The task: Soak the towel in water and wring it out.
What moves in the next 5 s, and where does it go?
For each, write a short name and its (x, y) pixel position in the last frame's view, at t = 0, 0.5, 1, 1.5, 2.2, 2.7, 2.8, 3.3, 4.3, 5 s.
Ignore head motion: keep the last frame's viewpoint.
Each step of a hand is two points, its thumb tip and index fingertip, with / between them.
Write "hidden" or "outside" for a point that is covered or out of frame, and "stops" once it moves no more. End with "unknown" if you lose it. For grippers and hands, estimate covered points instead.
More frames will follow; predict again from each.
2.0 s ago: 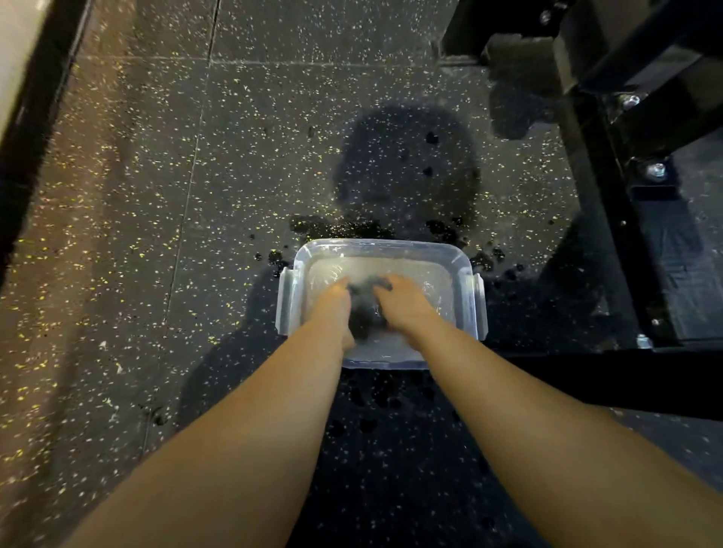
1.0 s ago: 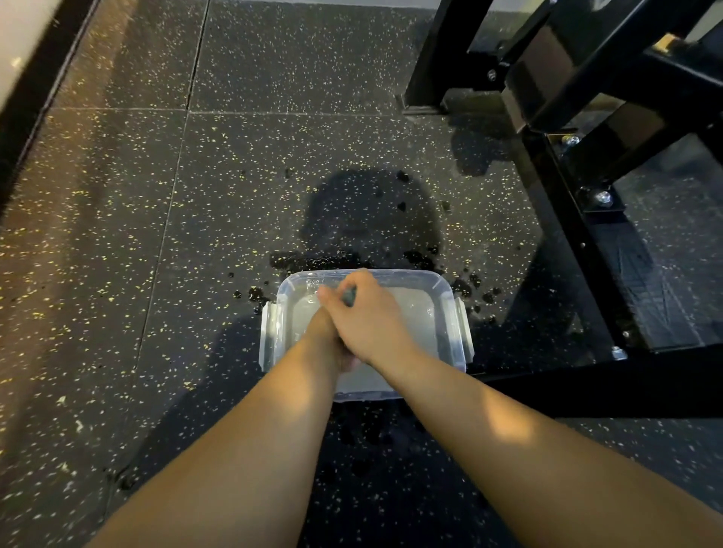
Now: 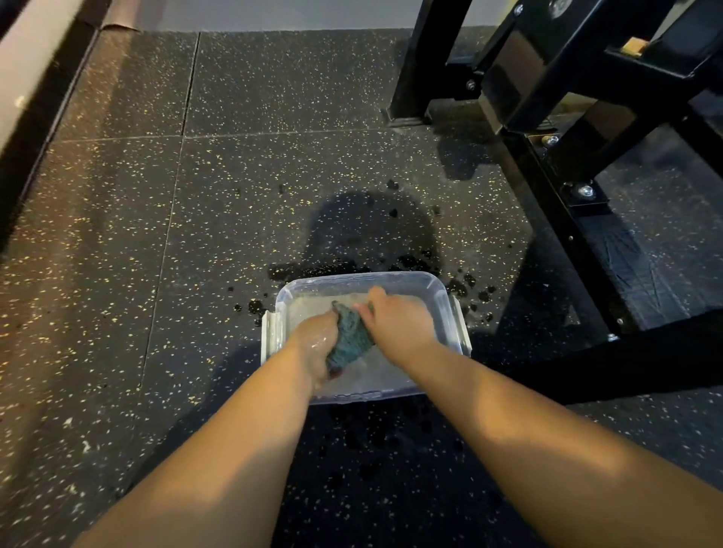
blue-green towel: (349, 336) (362, 286) (372, 344) (374, 254) (368, 286) (365, 289) (364, 290) (362, 292) hidden (360, 272)
left hand: (348, 311)/(366, 327) (391, 330)/(382, 316) (350, 327)/(359, 308) (349, 272)/(353, 250) (391, 329)/(387, 318) (384, 345)/(369, 300) (376, 333)/(378, 304) (368, 325)/(368, 327) (347, 333)/(347, 335) (368, 299)/(368, 267)
right hand: (357, 295)/(371, 300) (340, 279)/(342, 257) (382, 359)/(386, 349) (367, 271)/(365, 237) (340, 285)/(334, 261) (345, 267)/(341, 273) (358, 268)/(349, 272) (389, 260)/(367, 270) (373, 321)/(359, 318) (376, 305)/(352, 257)

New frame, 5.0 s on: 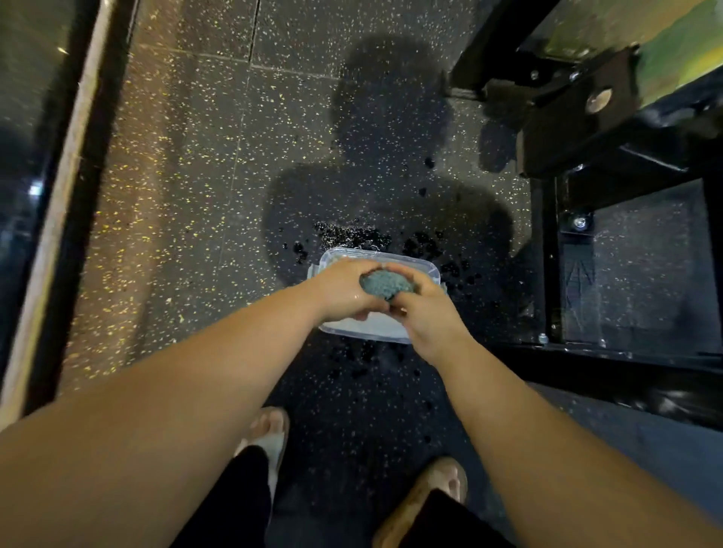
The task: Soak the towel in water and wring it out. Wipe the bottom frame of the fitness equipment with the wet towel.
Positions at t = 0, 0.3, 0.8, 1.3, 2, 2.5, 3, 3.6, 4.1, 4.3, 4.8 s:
blue-green towel: (385, 284) (516, 336) hidden hidden hidden hidden hidden outside outside outside outside
left hand: (386, 307)/(391, 281) (466, 241)/(450, 242) unknown
right hand: (389, 303)/(382, 272) (557, 399)/(578, 275) unknown

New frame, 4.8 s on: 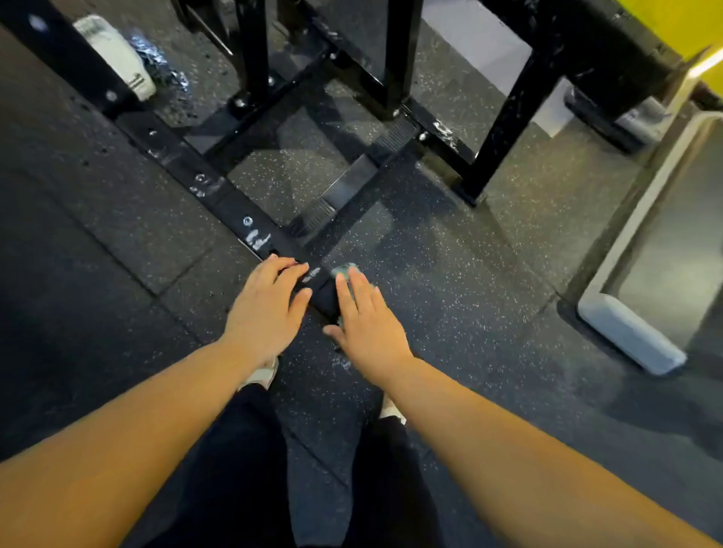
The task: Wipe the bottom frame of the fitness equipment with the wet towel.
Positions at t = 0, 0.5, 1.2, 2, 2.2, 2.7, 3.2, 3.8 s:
blue-green towel: (345, 275) (344, 332) (372, 319) (348, 324) (361, 341) (318, 295) (323, 304) (275, 268)
left hand: (304, 290)/(300, 264) (320, 361)/(307, 340) (325, 362)/(332, 345) (336, 398)/(335, 376) (325, 396)/(322, 369) (320, 338)/(316, 332) (323, 337)/(305, 342) (344, 335)/(308, 336)
right hand: (327, 329)/(344, 275) (321, 312)/(312, 256) (403, 373)/(364, 359) (368, 368)/(338, 363) (380, 331)/(348, 356) (331, 293)/(305, 307) (332, 294)/(306, 316) (306, 250)/(276, 279)

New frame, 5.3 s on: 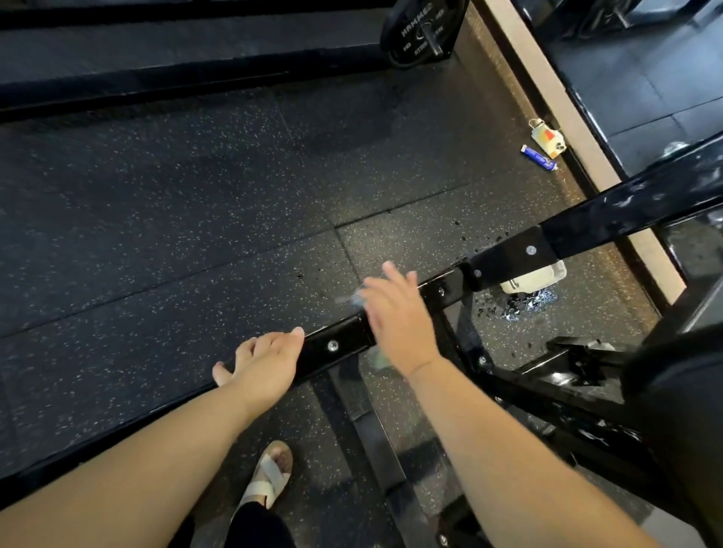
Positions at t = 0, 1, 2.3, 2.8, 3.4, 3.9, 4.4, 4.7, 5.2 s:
blue-green towel: (367, 316) (367, 342) (334, 315) (206, 428) (245, 355) (307, 323) (374, 357) (410, 298) (379, 325)
left hand: (294, 328)/(291, 329) (288, 335)/(298, 330) (74, 420)/(93, 393) outside/(35, 433) (94, 435)/(125, 402) (221, 357)/(232, 357) (244, 364)/(249, 354) (251, 368)/(253, 352) (247, 362)/(249, 343)
right hand: (367, 309)/(358, 294) (353, 355)/(353, 321) (340, 319)/(331, 311) (198, 438)/(193, 375) (265, 387)/(244, 364) (321, 349)/(307, 329) (322, 337)/(315, 319) (414, 311)/(407, 293) (376, 341)/(395, 318)

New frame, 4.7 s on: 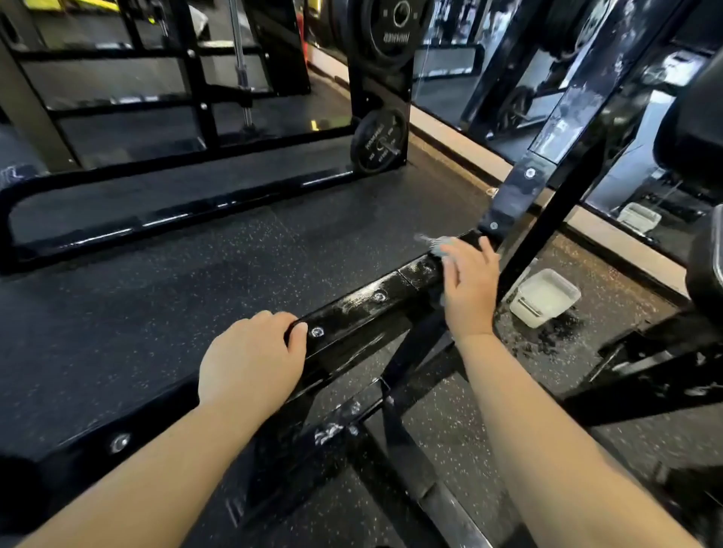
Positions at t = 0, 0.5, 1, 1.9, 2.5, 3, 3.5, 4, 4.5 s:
blue-green towel: (439, 246) (419, 273) (462, 274) (445, 290) (468, 270) (432, 304) (415, 319) (398, 329) (424, 315)
left hand: (302, 314)/(299, 315) (296, 310)/(293, 310) (372, 289)/(359, 271) (393, 294)/(361, 275) (394, 298)/(363, 271) (318, 320)/(294, 297) (278, 329)/(251, 347) (274, 329)/(247, 350) (266, 338)/(259, 323)
right hand: (448, 253)/(435, 248) (420, 291)/(432, 262) (450, 286)/(476, 261) (433, 288)/(483, 274) (466, 271)/(498, 257) (427, 306)/(460, 286) (401, 323)/(432, 292) (383, 337)/(418, 306) (428, 304)/(437, 292)

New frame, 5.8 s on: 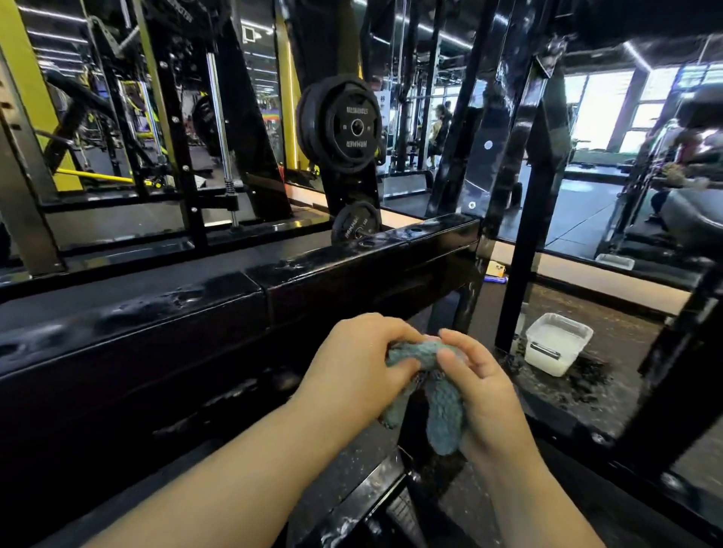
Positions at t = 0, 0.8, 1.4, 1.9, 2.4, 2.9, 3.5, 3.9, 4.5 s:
blue-green towel: (429, 384) (356, 316) (408, 278) (365, 297) (326, 322) (187, 375) outside (127, 409) (254, 379)
left hand: (422, 353)/(431, 327) (336, 236)/(316, 236) (328, 234)/(308, 242) (322, 258)/(307, 227) outside outside outside (46, 494)/(44, 384) outside/(184, 498)
right hand: (436, 341)/(434, 331) (330, 342)/(353, 291) (402, 291)/(424, 251) (360, 308)/(394, 269) (313, 331)/(362, 305) (162, 392)/(229, 331) outside (113, 482)/(132, 433) (236, 403)/(288, 358)

